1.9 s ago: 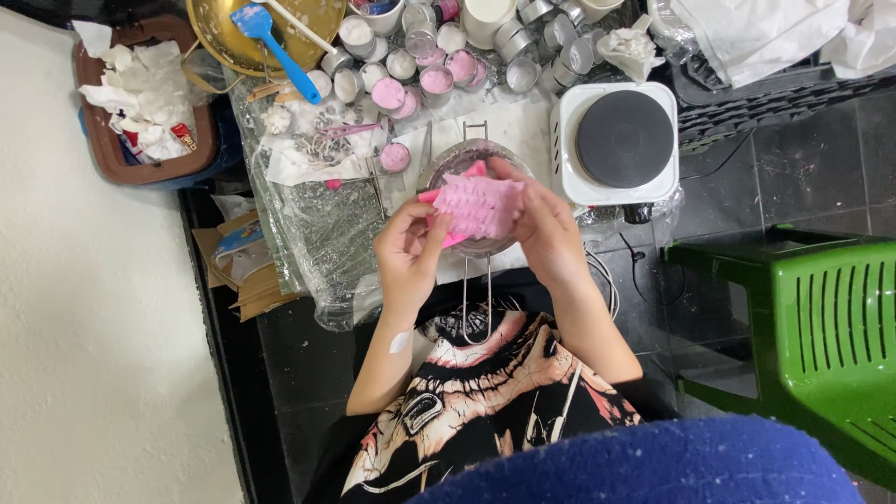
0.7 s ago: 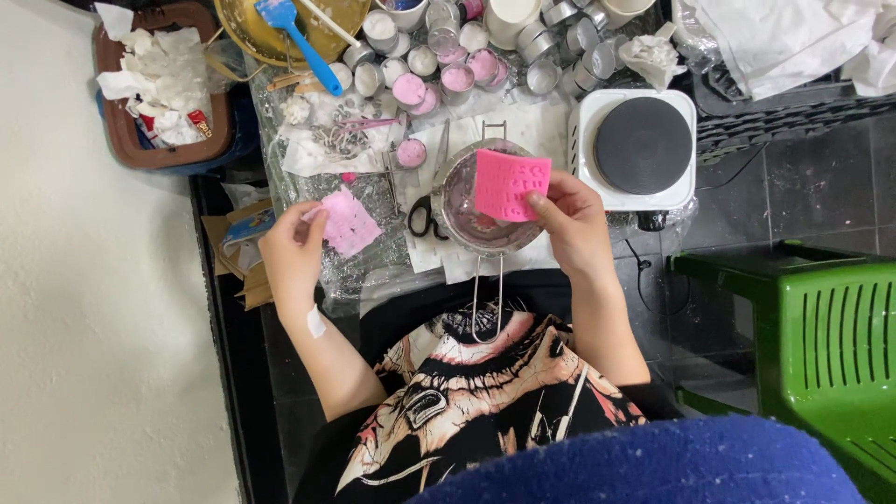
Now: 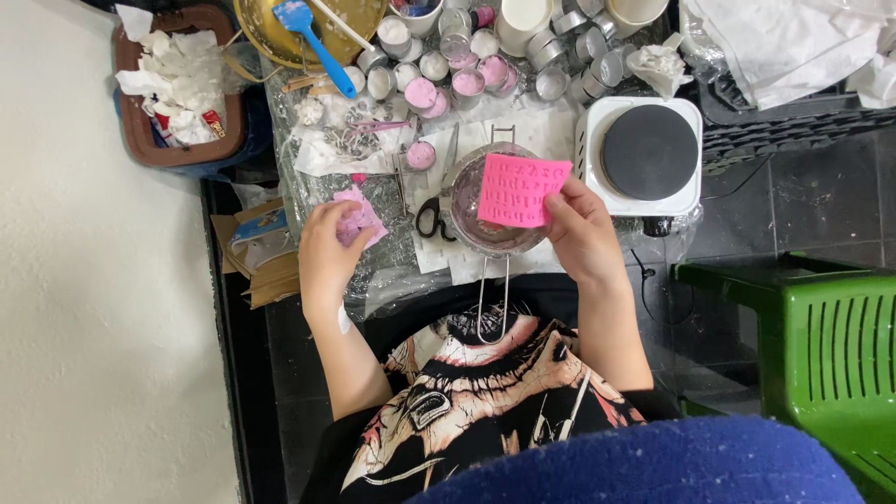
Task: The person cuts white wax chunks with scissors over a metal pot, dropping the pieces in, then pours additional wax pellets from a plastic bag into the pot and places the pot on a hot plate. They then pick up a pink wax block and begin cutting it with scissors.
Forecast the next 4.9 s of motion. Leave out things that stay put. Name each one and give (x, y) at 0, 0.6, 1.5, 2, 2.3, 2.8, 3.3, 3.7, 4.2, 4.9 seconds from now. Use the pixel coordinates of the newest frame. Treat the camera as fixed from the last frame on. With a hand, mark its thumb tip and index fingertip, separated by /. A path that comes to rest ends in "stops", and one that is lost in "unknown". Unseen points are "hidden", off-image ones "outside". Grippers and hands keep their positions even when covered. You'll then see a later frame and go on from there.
bright pink silicone alphabet mold: (521, 192) (518, 195) (478, 195) (479, 201) (485, 195) (500, 203) (499, 203) (492, 199) (469, 192) (477, 198)
left hand: (372, 229)/(355, 207) (479, 234)/(479, 217) (485, 230)/(485, 220) (496, 232)/(492, 222) (480, 227)/(475, 213) (491, 224)/(491, 210) (486, 222)/(486, 213) (473, 214)/(473, 204) (435, 210)/(430, 190) (444, 217)/(432, 193)
right hand: (552, 195)/(539, 174) (539, 198)/(534, 175) (502, 229)/(505, 209) (514, 222)/(511, 210) (516, 218)/(508, 213) (509, 221)/(508, 212) (505, 221)/(504, 214) (517, 207)/(513, 203) (525, 203)/(522, 187) (515, 218)/(521, 193)

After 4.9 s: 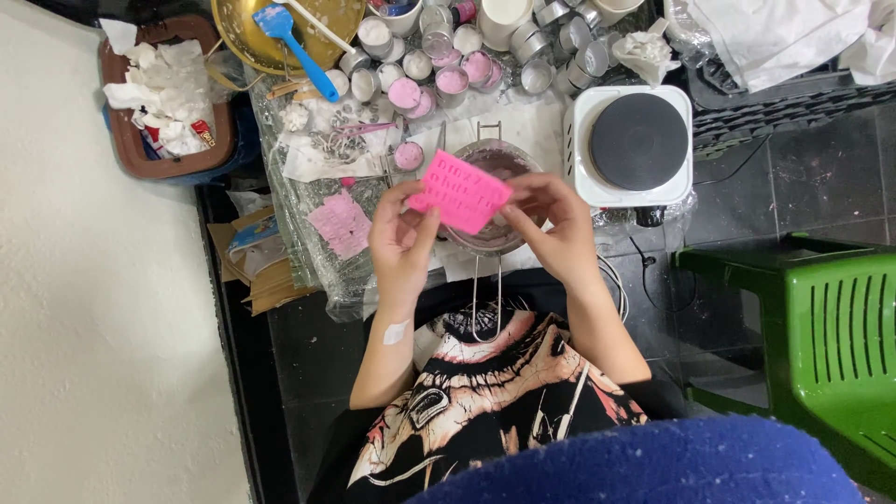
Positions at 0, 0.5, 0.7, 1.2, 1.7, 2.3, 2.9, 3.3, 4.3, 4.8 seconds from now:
bright pink silicone alphabet mold: (462, 192) (274, 243) (268, 256) (338, 245) (342, 221) (321, 217) (345, 241) stops
left hand: (434, 212)/(421, 187) (249, 245)/(239, 227) (239, 252)/(235, 235) (323, 241)/(322, 214) (338, 229)/(324, 197) (395, 217)/(333, 187) (480, 252)/(481, 233) (420, 212)/(417, 197) (440, 214)/(430, 195) (461, 231)/(451, 186)
right hand: (506, 210)/(512, 184) (525, 188)/(505, 165) (462, 213)/(445, 187) (495, 182)/(486, 174) (522, 209)/(510, 197) (543, 194)/(532, 188) (505, 226)/(500, 216) (506, 239)/(506, 230) (548, 208)/(551, 187) (490, 227)/(477, 205)

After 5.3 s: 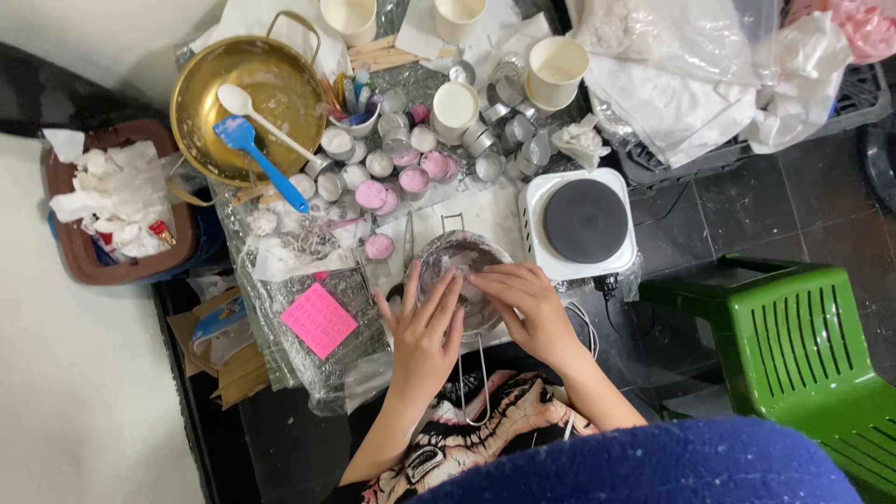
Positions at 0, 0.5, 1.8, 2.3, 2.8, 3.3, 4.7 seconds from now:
metal melting pot with wire handle: (462, 277) (475, 301) stops
clear zip bag of white wax: (655, 34) (655, 34) outside (541, 91) (397, 230) (379, 288) (372, 309)
left hand: (464, 311)/(463, 282) (452, 295)/(460, 277) (633, 144)/(642, 127) (444, 172)/(485, 124) (338, 315)/(301, 276) (334, 372)/(286, 332) (338, 406)/(287, 371)
right hand: (490, 303)/(475, 281) (689, 172)/(753, 128) outside outside (542, 269)/(583, 219) (500, 291)/(490, 262) (488, 314)/(487, 265)

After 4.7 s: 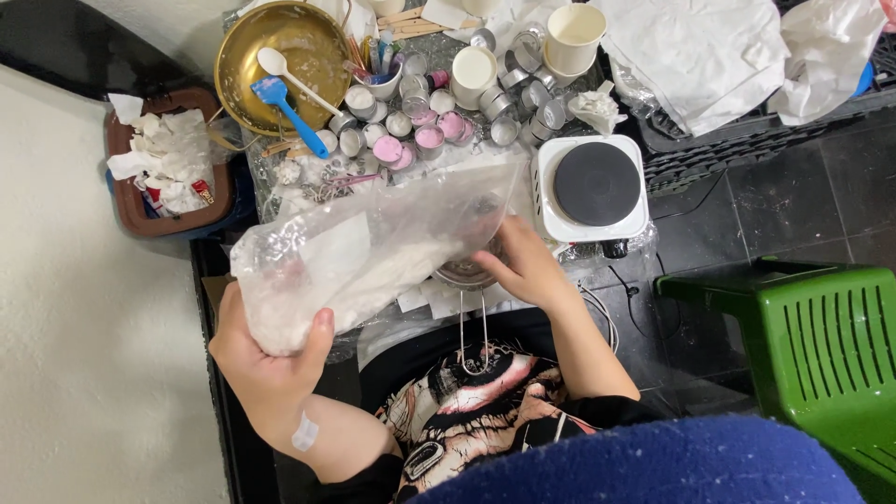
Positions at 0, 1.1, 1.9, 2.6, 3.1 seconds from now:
clear zip bag of white wax: (371, 252) (368, 255) (335, 225) (332, 212) (355, 179)
left hand: (324, 308)/(280, 269) (316, 312)/(259, 278) (273, 270)/(237, 245) (256, 260)/(274, 232) (322, 239)/(348, 209)
right hand: (478, 258)/(480, 212) (472, 241)/(473, 225) (470, 226)/(476, 217) (524, 204)/(496, 169) (465, 185)/(478, 171)

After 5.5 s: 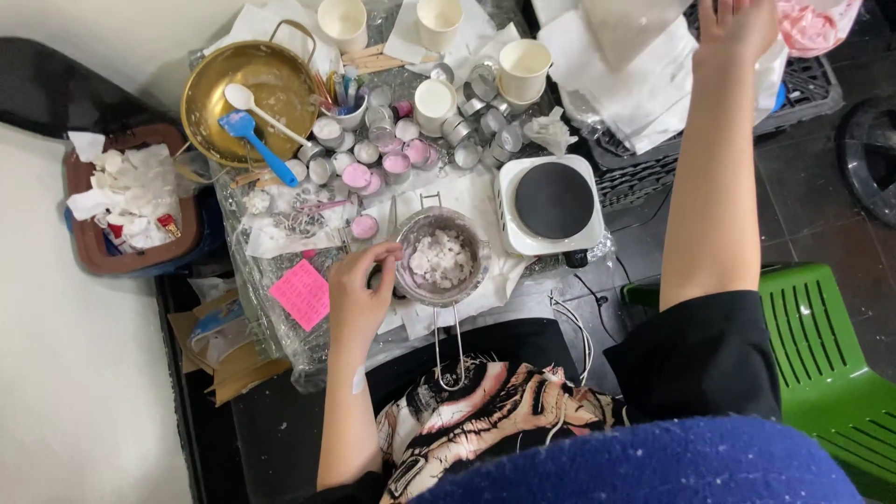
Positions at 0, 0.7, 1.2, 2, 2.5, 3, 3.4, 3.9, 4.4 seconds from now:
metal melting pot with wire handle: (438, 256) (438, 256) (439, 251) (443, 244) (448, 238) (476, 234) (484, 237) (510, 230) (567, 210)
white paper towel sheet: (462, 200) (462, 200) (462, 200) (462, 200) (462, 200) (462, 200) (462, 200) (450, 198) (403, 202)
left hand: (389, 258)/(393, 246) (419, 268)/(425, 235) (455, 315)/(398, 259) (439, 307)/(389, 257) (442, 305)/(391, 254) (471, 322)/(423, 266) (445, 281)/(432, 245) (437, 276)/(439, 262) (393, 261)/(392, 240)
right hand: outside (460, 251)/(432, 228) (570, 255)/(599, 241) (589, 245)/(570, 273) (515, 291)/(497, 301) (455, 299)/(439, 305) (481, 309)/(462, 323) (512, 304)/(497, 315) (567, 285)/(549, 296)

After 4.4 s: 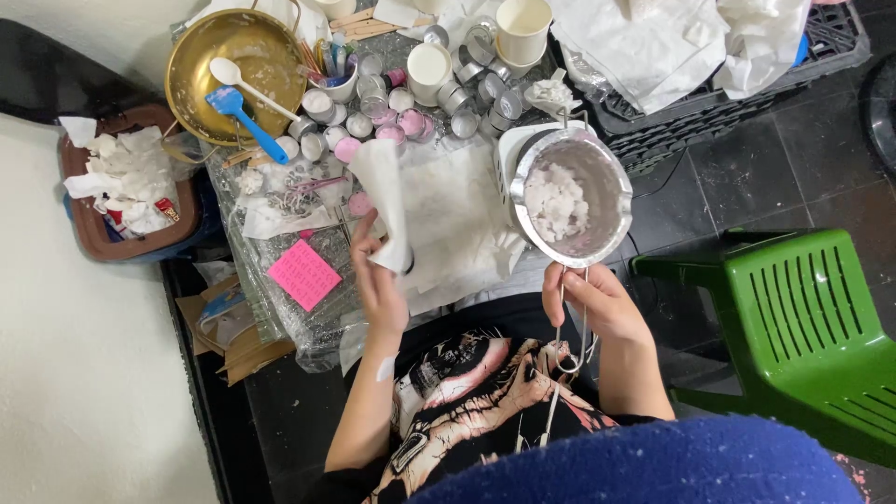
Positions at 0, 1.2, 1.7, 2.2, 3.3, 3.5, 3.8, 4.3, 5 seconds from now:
metal melting pot with wire handle: (570, 196) (593, 197) (564, 202) (434, 196) (446, 209) (445, 213) (443, 212) (443, 212) (417, 208)
white paper towel sheet: (382, 203) (432, 205) (417, 210) (394, 265) stops
thin metal stirring tool: (346, 235) (346, 235) (346, 235) (346, 235) (346, 235) (346, 235) (333, 226) (530, 227) (487, 224)
left hand: (386, 252)/(384, 230) (468, 282)/(453, 224) (460, 256)/(424, 220) (487, 299)/(473, 248) (380, 260)/(380, 247) (329, 231)/(323, 218) (334, 222)/(327, 222) (471, 288)/(435, 273) (396, 268)/(367, 229)
right hand: (570, 275)/(550, 287) (594, 272)/(573, 280) (566, 278)/(546, 287) (460, 263)/(450, 281) (458, 266)/(441, 280) (463, 277)/(460, 293) (486, 285)/(485, 281) (510, 237)/(491, 232) (494, 230)/(496, 224)

